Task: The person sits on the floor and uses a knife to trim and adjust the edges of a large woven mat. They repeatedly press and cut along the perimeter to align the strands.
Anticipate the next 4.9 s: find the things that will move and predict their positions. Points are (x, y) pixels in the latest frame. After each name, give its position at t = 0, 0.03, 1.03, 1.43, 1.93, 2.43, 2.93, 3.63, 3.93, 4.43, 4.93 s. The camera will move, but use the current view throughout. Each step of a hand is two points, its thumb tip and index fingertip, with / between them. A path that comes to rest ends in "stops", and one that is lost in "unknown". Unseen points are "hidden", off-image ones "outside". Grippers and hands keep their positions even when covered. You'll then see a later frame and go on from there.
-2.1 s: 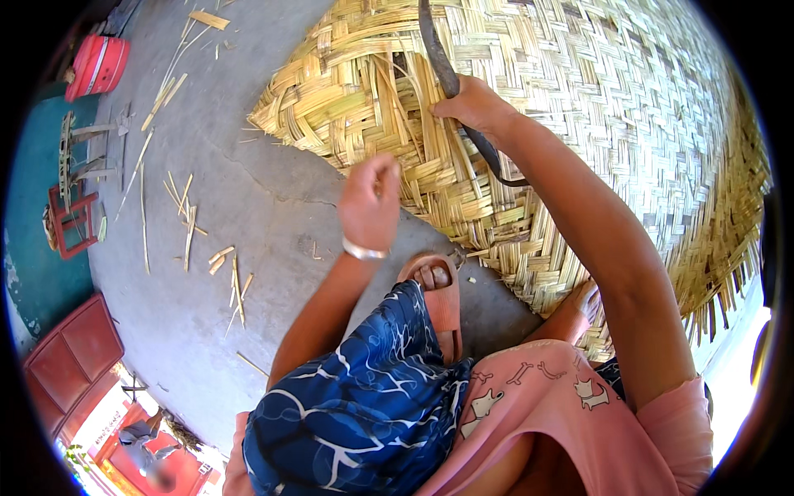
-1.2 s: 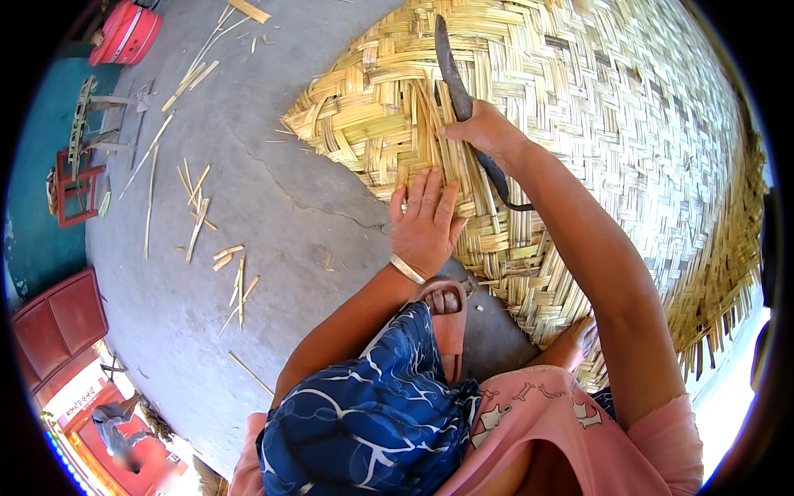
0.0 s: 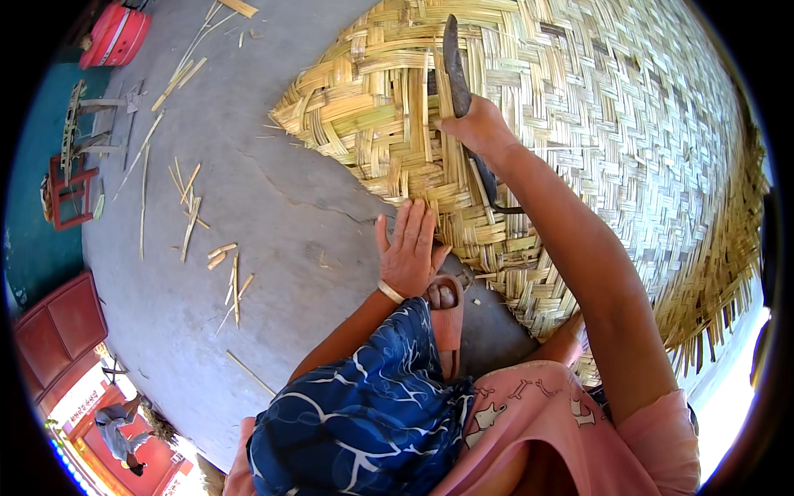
long curved dark knife: (463, 112) (460, 109) (469, 175) (451, 166) (481, 170) (478, 174) (480, 176) (420, 206) (456, 179) (454, 165) (444, 155)
left hand: (445, 240)/(429, 205) (444, 243)/(429, 208) (417, 229)/(400, 190) (418, 225)/(408, 189) (408, 112)/(393, 112) (407, 108)/(395, 118) (408, 103)/(392, 105) (419, 112)/(414, 130) (412, 103)/(412, 125) (423, 95)/(414, 118) (421, 100)/(410, 111)
right hand: (435, 119)/(449, 114) (434, 119)/(448, 114) (471, 207)/(483, 189) (458, 196)/(464, 160) (476, 189)/(487, 162) (472, 195)/(484, 160) (476, 204)/(487, 165) (438, 233)/(420, 191) (455, 169)/(445, 152) (450, 179)/(453, 150) (442, 165)/(444, 138)

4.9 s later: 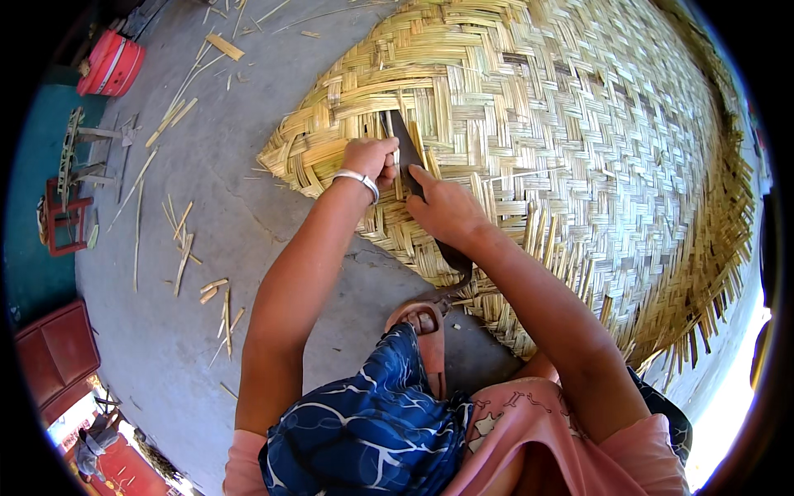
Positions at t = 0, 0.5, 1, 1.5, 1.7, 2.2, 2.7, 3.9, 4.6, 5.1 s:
long curved dark knife: (419, 190) (445, 223) (472, 270) (464, 184) (463, 185) (458, 187) (458, 182) (448, 260) (459, 228) (460, 229)
left hand: (397, 138)/(387, 150) (402, 152)/(386, 154) (408, 142)/(403, 146) (406, 107)/(394, 110) (413, 116)/(400, 114) (404, 132)/(405, 133) (385, 125)/(388, 126) (420, 169)/(408, 174) (402, 163)/(399, 172) (397, 153)/(398, 160)
right hand: (417, 199)/(420, 174) (456, 264)/(455, 223) (508, 310)/(483, 273) (486, 214)/(475, 178) (480, 211)/(471, 178) (474, 209)/(466, 177) (471, 199)/(465, 172) (474, 304)/(446, 256) (457, 248)/(454, 219) (458, 250)/(454, 227)

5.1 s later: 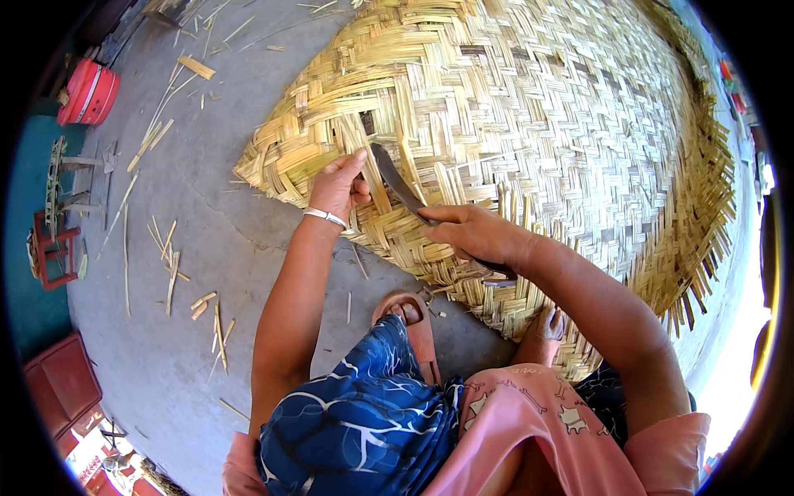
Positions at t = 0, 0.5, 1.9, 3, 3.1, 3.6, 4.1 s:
long curved dark knife: (428, 216) (423, 223) (469, 248) (439, 230) (441, 228) (431, 231) (423, 216)
left hand: (363, 152)/(364, 159) (371, 151)/(368, 162) (387, 171)/(362, 176) (382, 166)/(380, 175) (381, 164)/(381, 175) (389, 169)/(386, 183) (392, 164)/(386, 177)
right hand: (427, 235)/(423, 215) (427, 244)/(423, 214) (490, 282)/(475, 247) (447, 251)/(439, 231) (447, 248)/(439, 227) (435, 251)/(434, 220) (422, 239)/(422, 206)

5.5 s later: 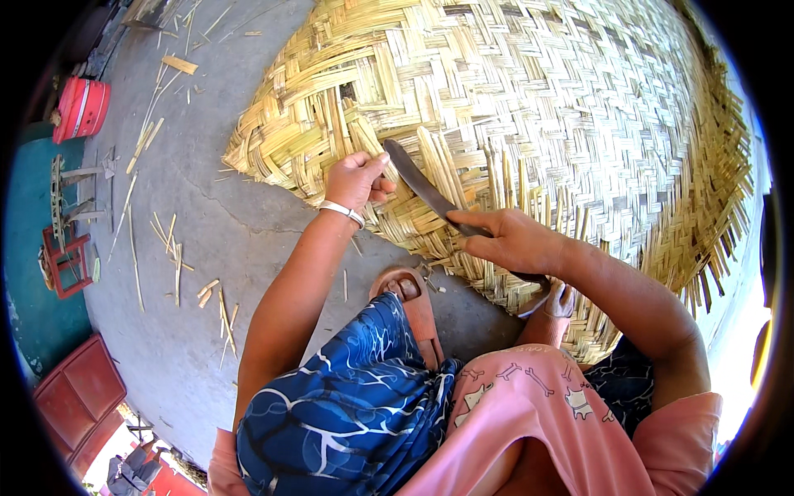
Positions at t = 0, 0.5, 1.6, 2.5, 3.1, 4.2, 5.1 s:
long curved dark knife: (457, 219) (436, 202) (432, 198) (514, 233) (511, 242) (475, 227) (474, 221)
left hand: (388, 155)/(381, 167) (393, 147)/(390, 161) (406, 164)/(392, 179) (448, 174)/(440, 177) (438, 172)/(431, 179) (438, 168)/(426, 180) (439, 191)/(401, 189)
right hand: (468, 246)/(459, 217) (437, 216)/(431, 181) (433, 218)/(427, 179) (541, 275)/(512, 234) (525, 271)/(508, 241) (479, 245)/(471, 207) (479, 242)/(468, 203)

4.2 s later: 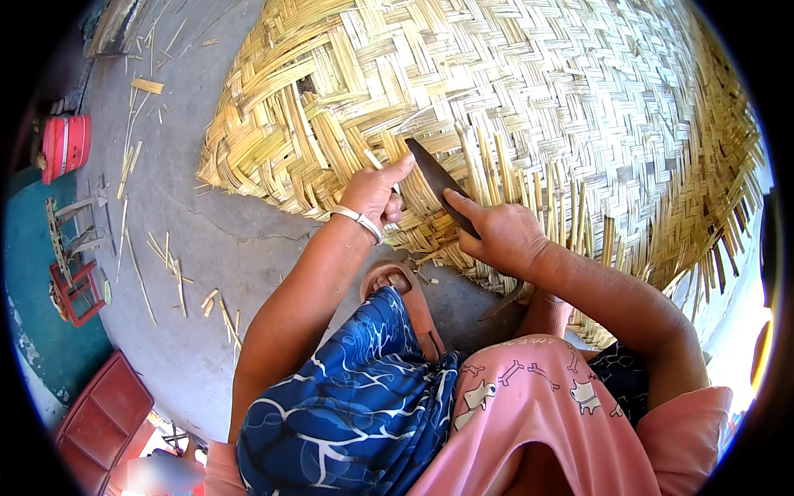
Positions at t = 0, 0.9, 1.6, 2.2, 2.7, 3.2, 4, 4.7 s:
long curved dark knife: (462, 215) (459, 208) (564, 249) (327, 289) (389, 184) (378, 165) (380, 168) (374, 131)
left hand: (412, 155)/(402, 169) (418, 179)/(377, 182) (405, 164)/(370, 163) (313, 266)/(330, 273) (358, 233)/(368, 244) (370, 216)/(373, 239) (376, 207)/(379, 229) (204, 281)/(197, 281)
right hand: (467, 234)/(455, 193) (466, 231)/(451, 188) (591, 285)/(567, 248) (425, 253)/(366, 245) (415, 215)/(378, 178) (400, 191)/(370, 144) (407, 187)/(369, 147) (399, 162)/(389, 115)

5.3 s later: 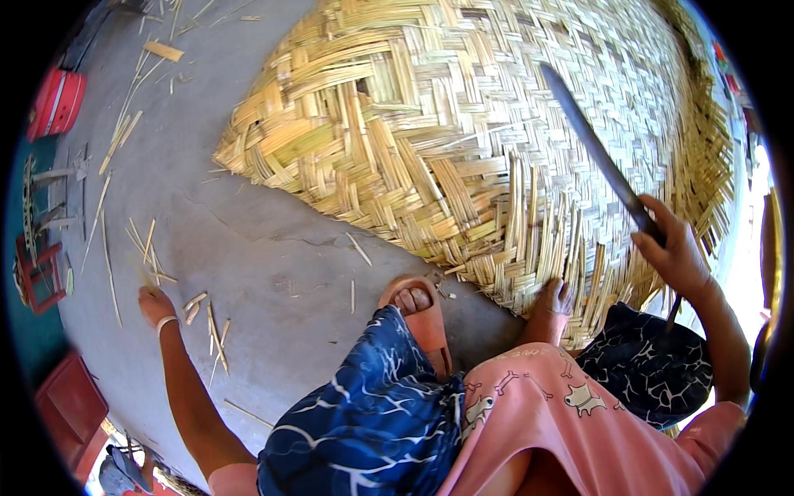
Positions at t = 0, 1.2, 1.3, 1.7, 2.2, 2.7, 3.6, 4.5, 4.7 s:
long curved dark knife: (635, 208) (608, 228) (605, 229) (597, 230) (526, 217) (508, 232) (467, 224) (457, 189) (455, 190)
short flat reed strip: (155, 273) (408, 149) (407, 152) (415, 142) (418, 149) (411, 151) (433, 163) (440, 163) (440, 169)
left hand: (155, 283)/(151, 283) (428, 192)/(418, 191) (431, 189)/(422, 190) (412, 135)/(402, 146) (415, 144)/(403, 158) (407, 146)/(403, 159) (411, 142)/(418, 157) (432, 158)/(429, 168) (431, 159)/(426, 170)
right hand: (636, 240)/(639, 202) (613, 241)/(608, 229) (610, 243)/(604, 232) (600, 247)/(596, 231) (550, 253)/(536, 216) (532, 266)/(519, 236) (470, 252)/(468, 217) (465, 224)/(457, 189) (465, 226)/(455, 189)

